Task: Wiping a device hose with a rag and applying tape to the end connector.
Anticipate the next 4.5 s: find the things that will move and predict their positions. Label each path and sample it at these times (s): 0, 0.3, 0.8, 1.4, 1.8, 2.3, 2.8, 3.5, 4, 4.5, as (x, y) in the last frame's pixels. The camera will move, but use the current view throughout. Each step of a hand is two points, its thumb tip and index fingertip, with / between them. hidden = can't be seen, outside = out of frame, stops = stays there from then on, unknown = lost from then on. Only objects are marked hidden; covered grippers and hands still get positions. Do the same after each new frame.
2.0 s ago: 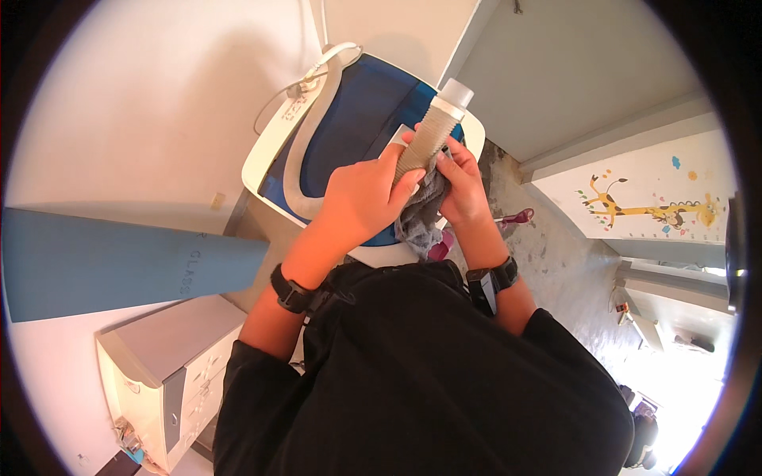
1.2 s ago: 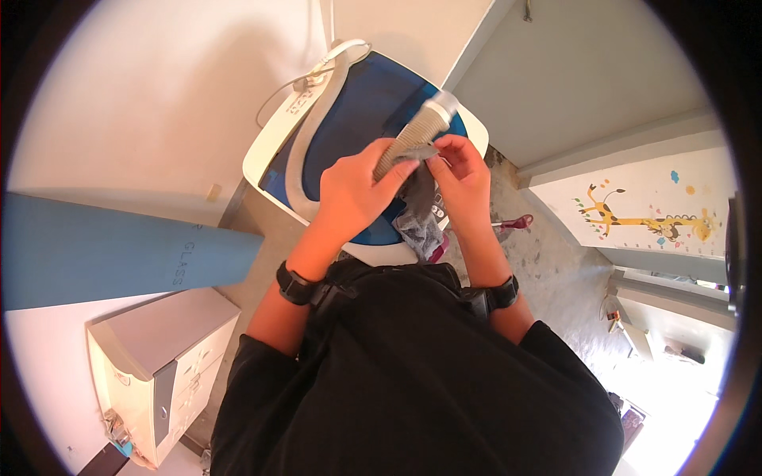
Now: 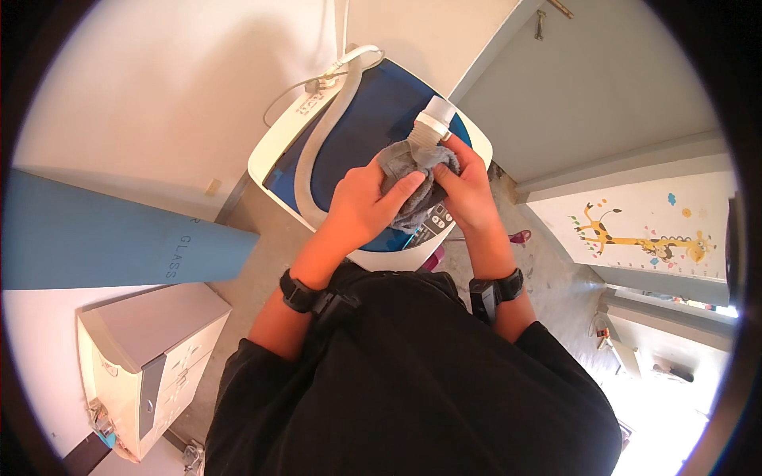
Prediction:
grey corrugated drain hose: (306, 205) (308, 205) (322, 199) (327, 203) (337, 202) (325, 201) (321, 204) (325, 204) (322, 205) (300, 206)
grey rag: (417, 184) (414, 182) (409, 191) (406, 194) (414, 201) (407, 206) (405, 199) (414, 209) (409, 210) (404, 192)
left hand: (416, 176)/(405, 164) (412, 177)/(408, 168) (399, 181)/(412, 171) (408, 193)/(417, 177) (405, 199)/(417, 187) (404, 205)/(414, 191) (408, 207)/(414, 191) (408, 209)/(417, 194) (401, 211)/(411, 189) (403, 205)/(400, 195)
right hand: (427, 164)/(425, 128) (420, 165)/(421, 125) (423, 182)/(412, 137) (412, 185)/(410, 144) (418, 193)/(411, 152) (415, 202)/(409, 162) (411, 194)/(408, 161) (429, 204)/(415, 171) (416, 202)/(405, 171) (408, 175)/(406, 156)

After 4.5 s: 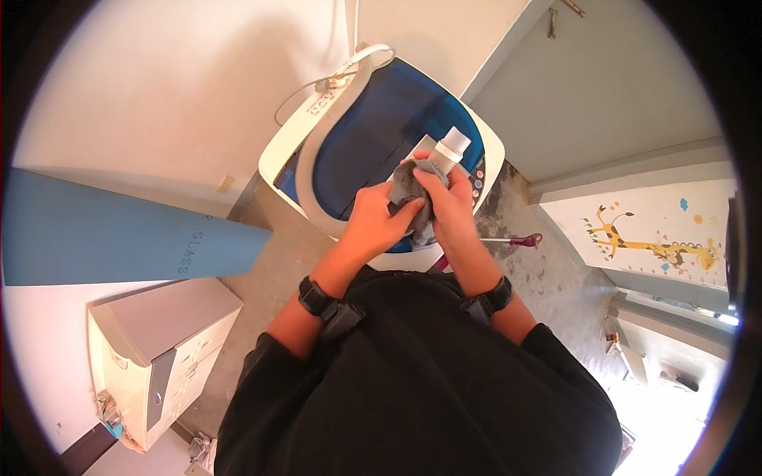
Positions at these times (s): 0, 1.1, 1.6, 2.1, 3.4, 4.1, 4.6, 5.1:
grey corrugated drain hose: (310, 207) (311, 201) (305, 199) (308, 201) (296, 199) (311, 195) (291, 206) (291, 196)
grey rag: (413, 194) (407, 212) (413, 209) (413, 210) (414, 214) (410, 210) (457, 218) (450, 219)
left hand: (412, 207)/(409, 196) (407, 208)/(414, 187) (410, 209)/(406, 201) (411, 212)/(409, 202) (408, 216)/(399, 209) (402, 212)/(407, 196) (384, 187)/(392, 168) (435, 182)/(429, 152)
right hand: (417, 177)/(415, 157) (423, 197)/(406, 176) (424, 190)/(406, 181) (430, 189)/(409, 182) (434, 196)/(410, 185) (426, 198)/(404, 179) (482, 202)/(468, 185) (460, 195)/(455, 195)

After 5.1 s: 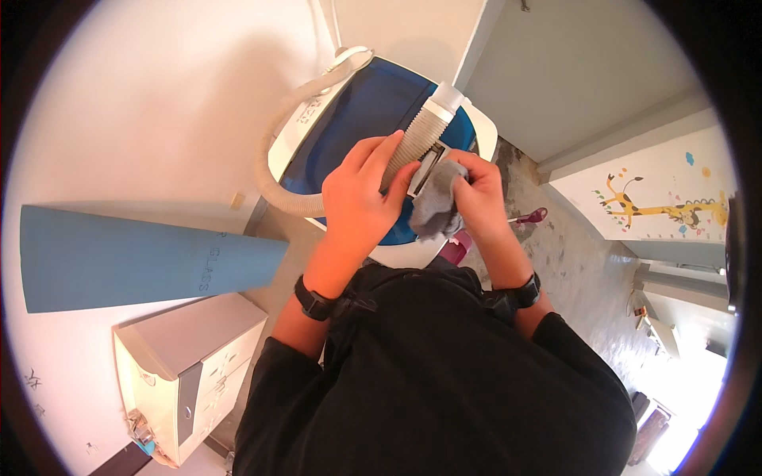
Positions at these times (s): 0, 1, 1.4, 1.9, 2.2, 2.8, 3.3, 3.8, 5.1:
grey corrugated drain hose: (277, 198) (406, 197) (362, 164) (339, 191) (336, 194) (343, 177) (349, 163) (325, 212) (359, 200)
grey rag: (438, 201) (447, 189) (449, 178) (456, 175) (450, 180) (446, 194) (439, 186) (437, 187) (458, 171)
left hand: (413, 166)/(401, 138) (396, 163)/(423, 170) (408, 169)/(424, 152) (431, 178)/(425, 141) (425, 182)/(422, 144) (407, 183)/(413, 157) (409, 179)/(413, 151) (416, 193)/(412, 154) (474, 206)/(451, 175)
right hand: (445, 176)/(439, 177) (439, 157)/(416, 134) (459, 137)/(445, 107) (458, 159)/(442, 109) (457, 158)/(443, 113) (444, 177)/(429, 123) (440, 173)/(427, 122) (438, 167)/(429, 135) (447, 133)/(478, 108)

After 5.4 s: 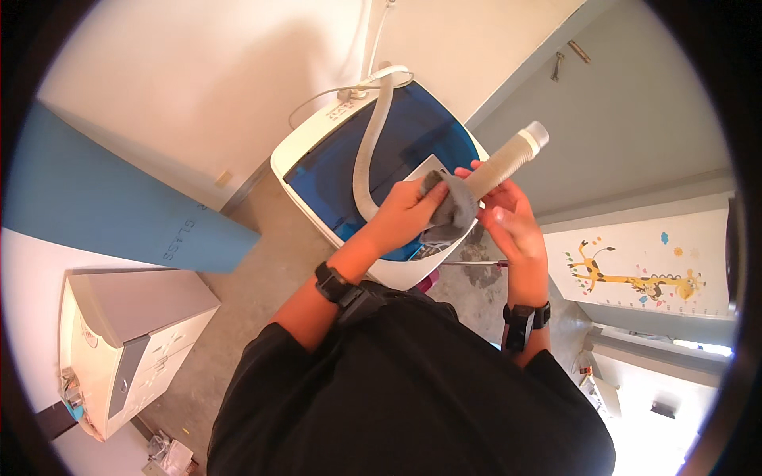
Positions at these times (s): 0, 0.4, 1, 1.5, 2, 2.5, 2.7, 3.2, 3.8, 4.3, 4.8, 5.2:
grey corrugated drain hose: (364, 202) (340, 207) (344, 213) (345, 209) (414, 186) (413, 173) (407, 163) (454, 174) (410, 250) (419, 243) (357, 228) (359, 268)
grey rag: (450, 205) (412, 201) (419, 235) (420, 233) (409, 236) (392, 228) (390, 226) (397, 212) (371, 193) (417, 172) (384, 228) (402, 268)
left hand: (447, 192)/(452, 188) (402, 156)/(391, 149) (424, 189)/(413, 162) (417, 193)/(409, 174) (412, 199)/(406, 175) (373, 189)/(370, 173) (381, 171)/(380, 157) (389, 192)/(398, 143) (328, 121)/(355, 97) (387, 140)/(393, 112) (364, 242)/(367, 241) (300, 234)/(336, 237)
right hand: (483, 199)/(476, 162) (422, 177)/(435, 155) (415, 157)/(421, 149) (455, 120)/(462, 142) (498, 91)/(506, 118) (619, 94)/(624, 114) (640, 109)/(643, 127) (655, 185)/(647, 198) (501, 216)/(489, 212) (397, 219)/(408, 170) (408, 195)/(382, 188) (395, 256)/(373, 226)

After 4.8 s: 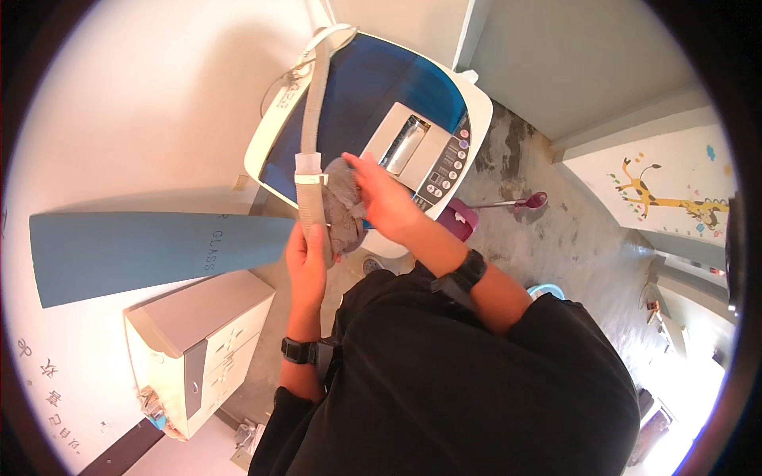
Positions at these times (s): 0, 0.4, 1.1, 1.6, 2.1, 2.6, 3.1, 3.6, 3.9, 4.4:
grey corrugated drain hose: (312, 214) (302, 261) (245, 210) (297, 245) (248, 295) (269, 271) (245, 247) (225, 256) (242, 260) (224, 302)
grey rag: (342, 205) (352, 248) (260, 255) (234, 291) (251, 241) (196, 312) (198, 277) (184, 296) (183, 285) (248, 279)
left hand: (320, 227)/(330, 222) (241, 246)/(277, 237) (168, 273)/(169, 251) (179, 270)/(204, 265) (149, 323)/(165, 321) (159, 325)/(175, 327) (161, 314)/(175, 317) (155, 309)/(166, 310) (168, 304)/(181, 306) (164, 329)/(178, 337)
right hand: (353, 164)/(335, 162) (335, 240)/(317, 211) (253, 255)/(236, 219) (241, 303)/(225, 267) (249, 240)/(226, 216) (195, 318)/(178, 308) (202, 299)/(188, 290) (174, 304)/(178, 292) (179, 292)/(179, 282) (223, 267)/(224, 253)

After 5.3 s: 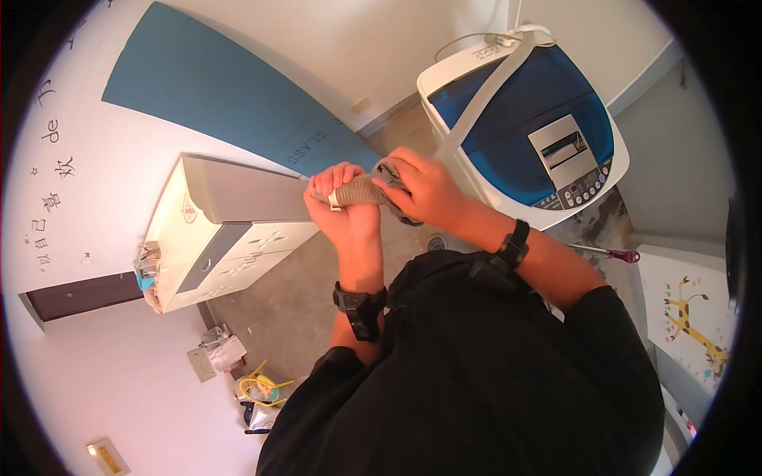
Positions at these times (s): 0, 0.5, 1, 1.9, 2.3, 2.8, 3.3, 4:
grey corrugated drain hose: (446, 150) (388, 188) (376, 166) (346, 158) (352, 145) (406, 156) (419, 147) (407, 133)
grey rag: (393, 186) (421, 164) (421, 163) (398, 178) (401, 183) (429, 204) (458, 145) (441, 154)
left hand: (314, 176)/(320, 192) (279, 183)/(289, 197) (310, 162)/(354, 138) (291, 159)/(328, 118) (308, 146)/(349, 118) (284, 152)/(320, 137) (295, 143)/(322, 137) (296, 139)/(308, 143)
right hand: (382, 183)/(386, 167) (401, 169)/(391, 143) (398, 183)/(394, 158) (393, 162)/(368, 151) (408, 163)/(379, 154) (436, 183)/(415, 176) (458, 134)/(452, 104) (448, 133)/(433, 102)

